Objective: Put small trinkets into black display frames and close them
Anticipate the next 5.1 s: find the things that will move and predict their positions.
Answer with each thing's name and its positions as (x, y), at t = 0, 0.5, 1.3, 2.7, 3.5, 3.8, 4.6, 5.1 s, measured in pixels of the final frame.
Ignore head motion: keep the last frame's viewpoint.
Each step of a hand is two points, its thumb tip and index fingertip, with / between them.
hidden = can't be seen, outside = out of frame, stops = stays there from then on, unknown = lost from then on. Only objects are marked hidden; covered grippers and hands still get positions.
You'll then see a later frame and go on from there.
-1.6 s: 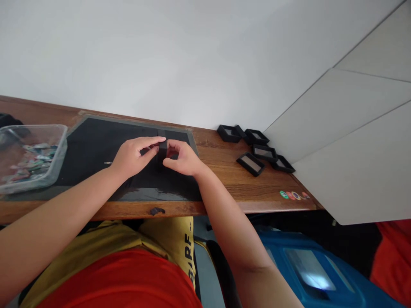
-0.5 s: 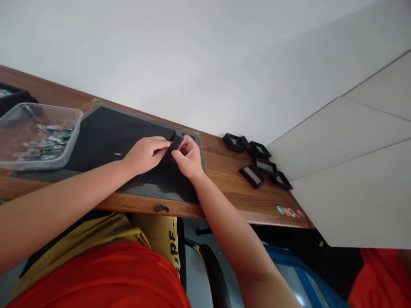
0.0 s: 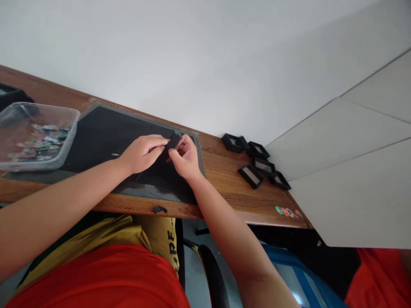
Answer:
black hinged display frame: (171, 145) (169, 142) (161, 142) (158, 152) (160, 150) (160, 150) (165, 147) (165, 148)
left hand: (165, 146)/(170, 153) (163, 137)/(162, 139) (154, 128)/(149, 127) (164, 140)/(158, 133) (148, 135)/(140, 128) (142, 148)/(139, 139) (143, 137)/(143, 139) (139, 124)/(139, 125)
right hand: (167, 150)/(178, 146) (167, 149)/(180, 146) (170, 150)/(177, 147) (177, 149)/(178, 150) (161, 166)/(165, 163) (161, 177)/(164, 161) (164, 169)/(169, 161) (164, 162)/(170, 159)

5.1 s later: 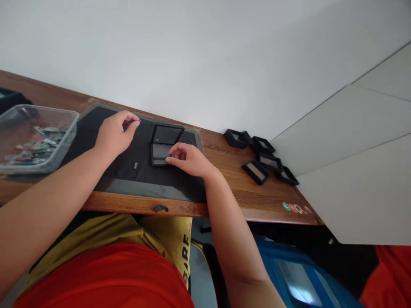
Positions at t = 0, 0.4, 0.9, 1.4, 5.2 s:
small greenish trinket: (136, 165) (136, 165) (136, 165) (136, 165) (184, 129)
left hand: (137, 122)/(138, 123) (134, 119)/(138, 120) (130, 116)/(134, 118) (132, 119)/(137, 119) (36, 137)/(45, 131)
right hand: (164, 160)/(170, 157) (165, 158)/(170, 156) (146, 164)/(150, 158) (133, 170)/(135, 163) (183, 129)/(182, 130)

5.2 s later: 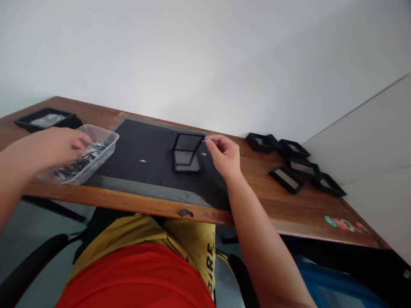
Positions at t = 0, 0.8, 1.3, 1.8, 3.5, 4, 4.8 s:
clear plastic tub of trinkets: (85, 156) (85, 156) (85, 156) (85, 156) (75, 153) stops
small greenish trinket: (205, 139) (202, 142) (197, 145) (196, 147) (193, 151) (192, 152) (192, 155)
left hand: (84, 150)/(89, 145) (76, 142)/(81, 138) (73, 166)/(89, 153) (75, 160)/(89, 150) (75, 149)/(84, 145) unknown
right hand: (204, 139)/(202, 140) (202, 142)/(200, 143) (199, 146)/(197, 146) (197, 147)/(195, 148) (194, 151)/(193, 153) (194, 152)/(193, 154) (194, 156)/(192, 156)

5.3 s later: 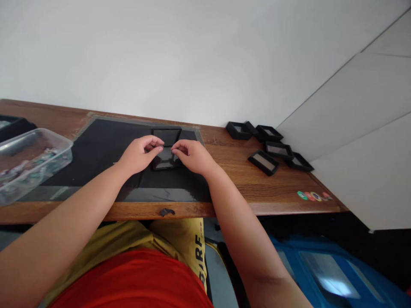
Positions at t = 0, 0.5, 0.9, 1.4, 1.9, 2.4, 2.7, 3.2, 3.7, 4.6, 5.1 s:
small pale teal trinket: (163, 146) (162, 149) hidden hidden hidden hidden (163, 149) (164, 151) (173, 154) stops
left hand: (163, 148)/(164, 146) (161, 149)/(160, 148) (160, 153)/(161, 154) (162, 154)/(163, 156) (159, 149)/(155, 145) (160, 150)/(161, 146) (164, 151)/(162, 144) (169, 154)/(164, 147) (160, 155)/(158, 153) (160, 154)/(157, 158) (159, 153)/(156, 156)
right hand: (174, 151)/(171, 153) (171, 152)/(168, 152) (175, 157)/(174, 154) (174, 156)/(173, 156) (172, 155)/(170, 156) (168, 156)/(168, 152) (165, 159)/(164, 150) (164, 157)/(164, 152) (172, 156)/(174, 153) stops

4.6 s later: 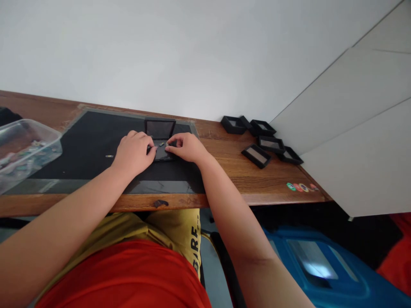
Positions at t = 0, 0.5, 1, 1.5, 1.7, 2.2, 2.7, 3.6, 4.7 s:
small pale teal trinket: (167, 145) (169, 144) (169, 148) (168, 146) hidden hidden hidden (163, 145) (159, 143)
left hand: (155, 147)/(152, 151) (154, 146)/(151, 149) (154, 146)/(154, 146) (163, 150)/(165, 148) (168, 155)/(167, 150) (163, 150)/(163, 149) (159, 150)/(161, 143) (152, 147)/(152, 143) (152, 146)/(153, 143)

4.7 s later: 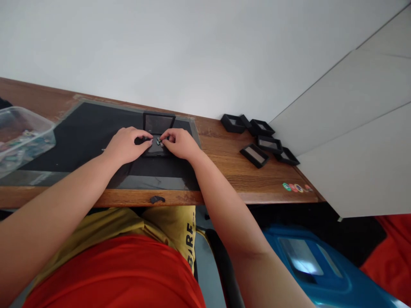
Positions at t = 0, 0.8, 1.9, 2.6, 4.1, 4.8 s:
right hand: (164, 142)/(160, 141) (163, 147)/(159, 143) (165, 143)/(164, 142) (162, 141)/(156, 139) (166, 144)/(158, 138) (167, 140)/(165, 134)

